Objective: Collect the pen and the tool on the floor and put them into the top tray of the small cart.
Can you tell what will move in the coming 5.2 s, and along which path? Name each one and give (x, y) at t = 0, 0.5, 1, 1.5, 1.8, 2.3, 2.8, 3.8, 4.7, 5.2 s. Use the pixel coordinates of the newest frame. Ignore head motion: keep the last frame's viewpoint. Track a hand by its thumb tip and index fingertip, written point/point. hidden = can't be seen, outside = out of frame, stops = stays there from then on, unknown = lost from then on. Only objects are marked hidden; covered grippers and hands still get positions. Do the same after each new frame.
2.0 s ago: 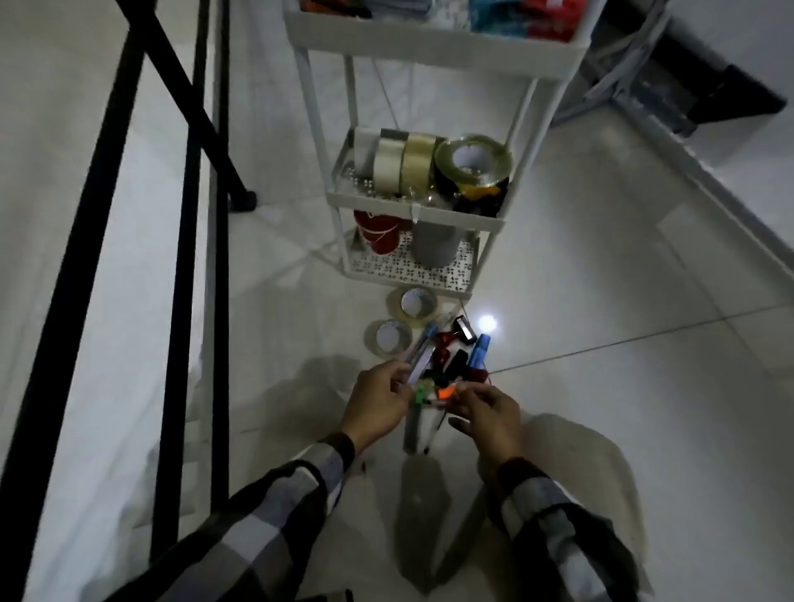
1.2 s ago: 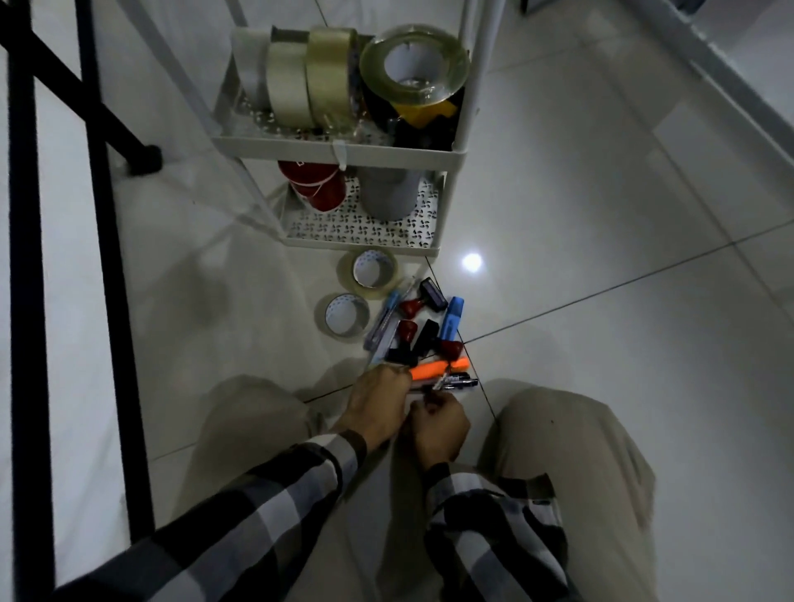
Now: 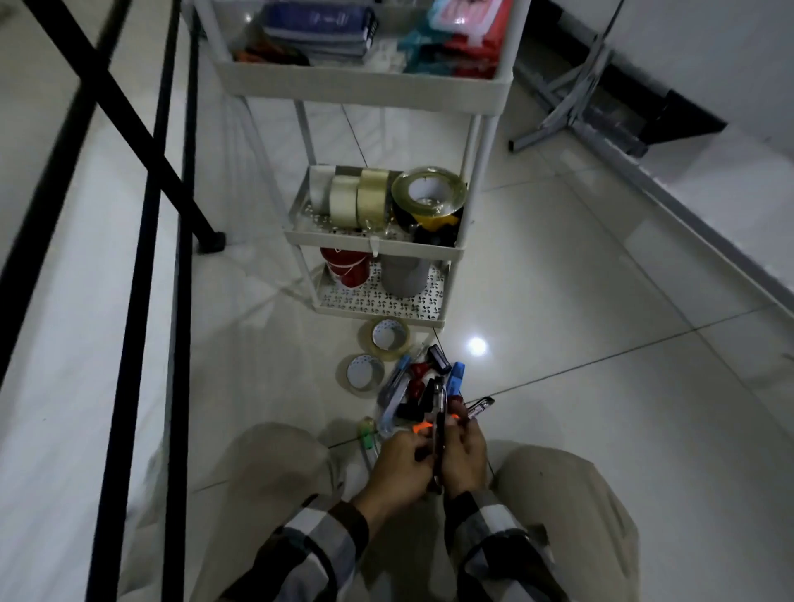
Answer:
bunch of black pens: (440, 428) (441, 410) (428, 408) (417, 326) (465, 181) hidden outside outside outside hidden
left hand: (433, 458)/(442, 469) (444, 457)/(454, 469) (430, 350)/(458, 371) (438, 305)/(468, 322) (472, 227)/(476, 244) unknown
right hand: (449, 418)/(444, 406) (436, 401)/(426, 392) (417, 418)/(412, 412) (467, 301)/(461, 294) (415, 175)/(443, 83) unknown

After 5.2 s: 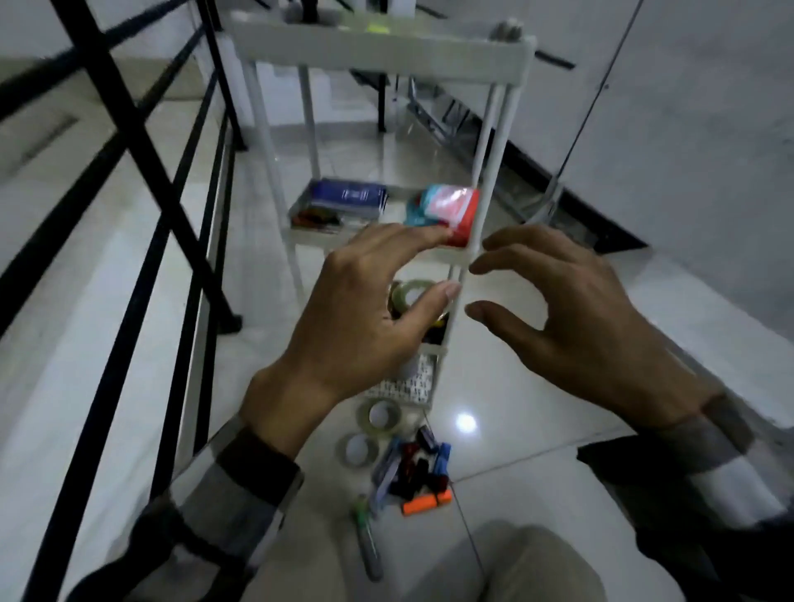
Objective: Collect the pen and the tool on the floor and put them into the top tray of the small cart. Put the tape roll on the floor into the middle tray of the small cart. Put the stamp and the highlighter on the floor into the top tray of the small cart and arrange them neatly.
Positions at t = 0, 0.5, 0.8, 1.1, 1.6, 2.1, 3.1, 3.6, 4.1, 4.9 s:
whitish tape roll: (359, 449) (359, 449) (359, 449) (359, 449) (362, 442) (343, 404) (343, 309) (335, 306) (332, 304) (329, 311)
yellowish tape roll: (382, 415) (382, 415) (382, 415) (382, 415) (385, 415) (388, 407) (387, 324) (362, 317) (357, 314) (366, 317)
left hand: (450, 284)/(442, 233) (386, 458)/(386, 421) (369, 464)/(370, 438) (367, 454)/(370, 442) (369, 453)/(372, 455) (341, 413)/(343, 412) (344, 312)/(350, 304) (336, 312)/(337, 301) (336, 313)/(340, 300) (369, 423)/(366, 408)
right hand: (474, 304)/(476, 267) (439, 473)/(436, 447) (422, 483)/(420, 454) (402, 447)/(397, 431) (382, 428)/(382, 425) (395, 422)/(391, 412) (391, 334)/(394, 329) (359, 315)/(359, 315) (351, 319)/(354, 302) (429, 435)/(427, 423)

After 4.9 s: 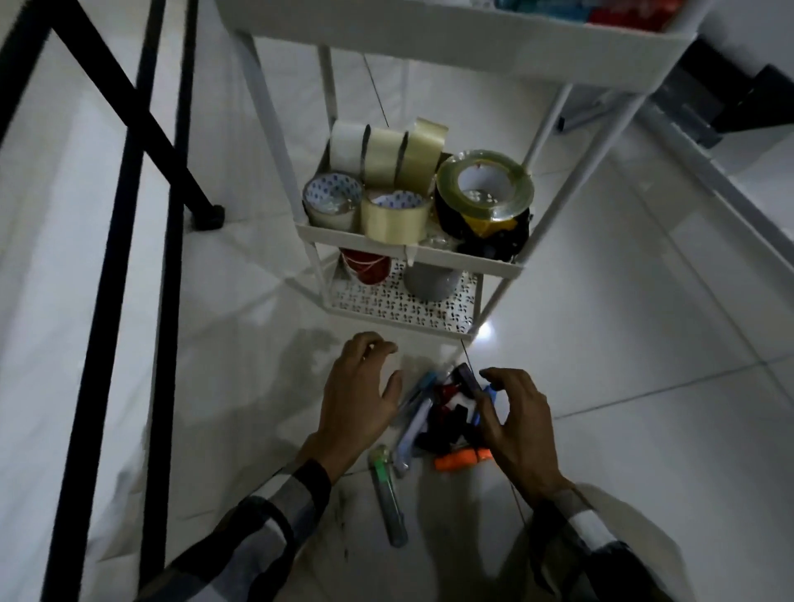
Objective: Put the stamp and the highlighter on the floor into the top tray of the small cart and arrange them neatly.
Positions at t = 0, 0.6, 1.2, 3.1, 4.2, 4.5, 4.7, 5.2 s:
red-handled stamp: (464, 428) (482, 438) (500, 447) hidden hidden hidden hidden hidden
left hand: (397, 372)/(392, 351) (446, 413)/(454, 377) (452, 390)/(448, 385) unknown
right hand: (483, 394)/(481, 377) (473, 442)/(475, 434) (502, 426)/(492, 425) unknown

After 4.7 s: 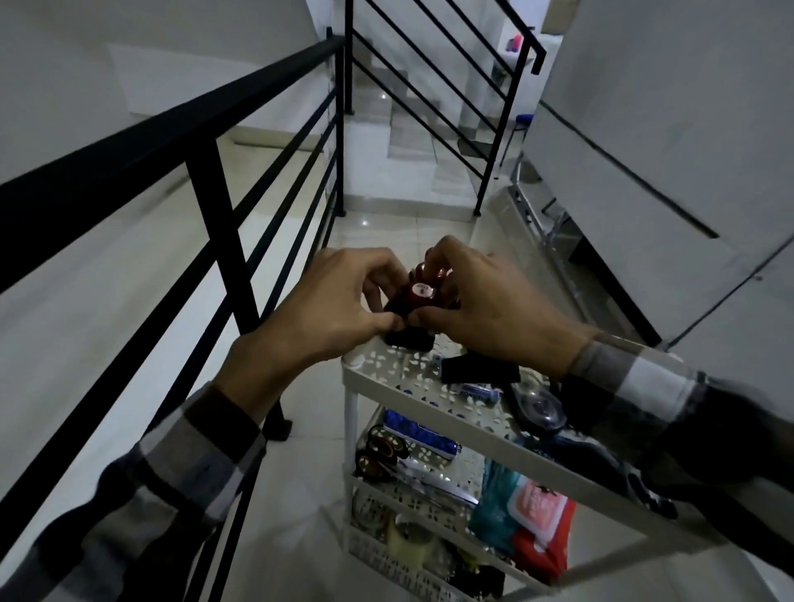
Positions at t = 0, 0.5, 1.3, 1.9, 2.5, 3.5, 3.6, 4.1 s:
red-handled stamp: hidden (465, 317) (404, 326) (403, 329) (403, 329) (401, 339) stops
yellow highlighter: (482, 361) (482, 361) (482, 361) (482, 361) (482, 361) (482, 361) (482, 361) (471, 333)
left hand: (397, 323)/(406, 287) (417, 325)/(416, 282) (395, 347)/(395, 308) (393, 344)/(387, 313) (398, 347)/(389, 312) (488, 425)/(481, 393) (495, 394)/(490, 367) (472, 379)/(474, 386)
right hand: (407, 316)/(425, 271) (456, 340)/(453, 307) (399, 347)/(420, 292) (424, 365)/(428, 348) (419, 362)/(418, 340) (563, 426)/(546, 387) (544, 384)/(526, 351) (501, 369)/(484, 343)

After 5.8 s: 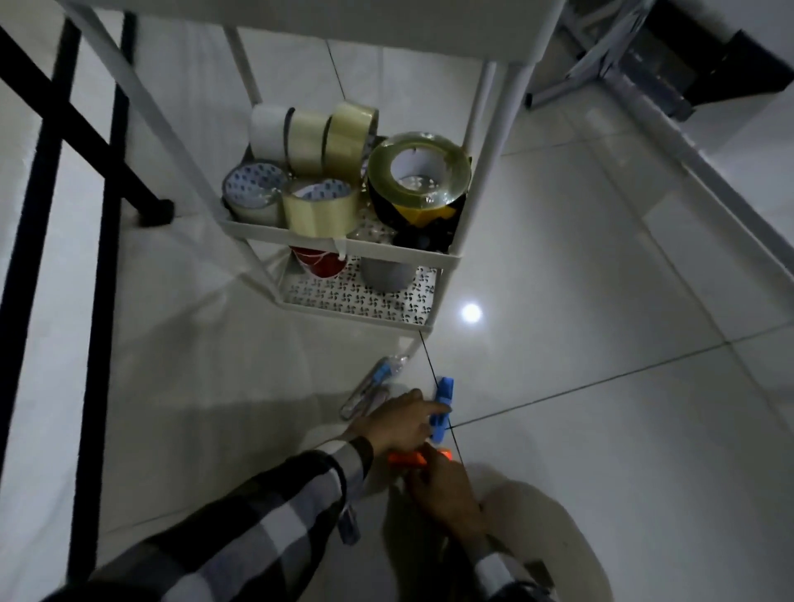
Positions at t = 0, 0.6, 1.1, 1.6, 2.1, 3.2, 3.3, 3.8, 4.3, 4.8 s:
blue highlighter: (442, 408) (436, 398) (393, 428) (213, 196) hidden hidden hidden hidden hidden hidden
orange highlighter: (419, 458) (448, 449) (437, 452) hidden hidden hidden hidden hidden hidden hidden
left hand: (430, 424)/(450, 405) (438, 431)/(426, 416) (392, 451)/(397, 414) (264, 317)/(234, 214) unknown
right hand: (408, 468)/(402, 457) (444, 446)/(444, 445) (422, 450)/(456, 378) (277, 299)/outside unknown

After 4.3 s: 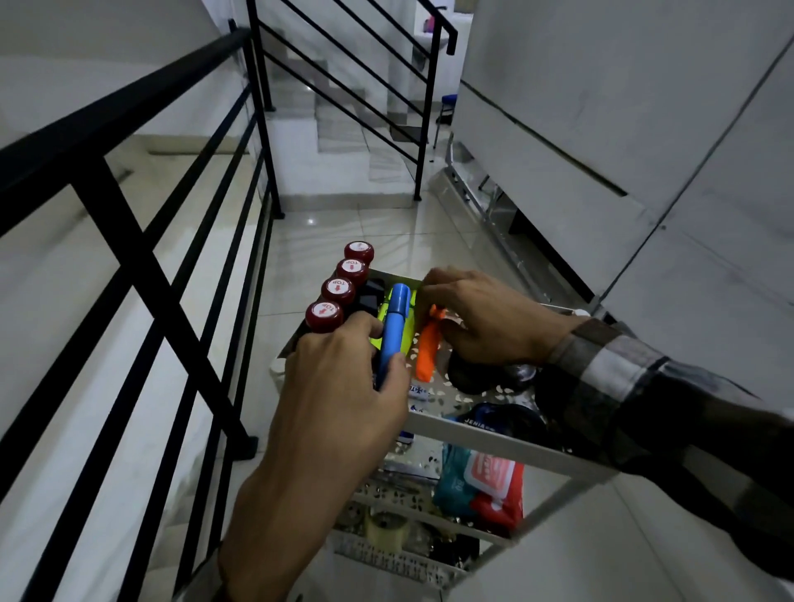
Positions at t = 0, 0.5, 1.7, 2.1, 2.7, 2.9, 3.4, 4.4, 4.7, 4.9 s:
blue highlighter: (393, 333) (431, 317) (448, 346) (447, 341) (447, 341) (452, 339) (450, 337) (454, 345) stops
orange highlighter: (428, 348) (432, 373) (427, 333) (428, 331) (441, 310) stops
dark correction tape dispenser: (471, 375) (471, 375) (471, 375) (471, 375) (471, 375) (471, 375) (472, 369) (486, 330) (491, 333) (491, 333)
clear correction tape dispenser: (516, 372) (516, 372) (516, 372) (516, 372) (516, 372) (516, 364) (520, 376) (520, 376) (526, 390) (523, 393)
left hand: (404, 346)/(395, 320) (427, 316)/(423, 292) (429, 360)/(413, 322) (430, 352)/(421, 322) (456, 370)/(458, 319) (451, 365)/(464, 325) (449, 365)/(464, 325) (477, 372)/(465, 337) (476, 374)/(468, 335) (476, 377)/(463, 330)
right hand: (446, 326)/(420, 319) (443, 283)/(438, 263) (431, 350)/(449, 316) (442, 358)/(445, 323) (483, 350)/(466, 315) (516, 382)/(488, 340) (473, 395)/(466, 352) (472, 332)/(520, 326) (502, 387)/(508, 358) (491, 377)/(506, 355)

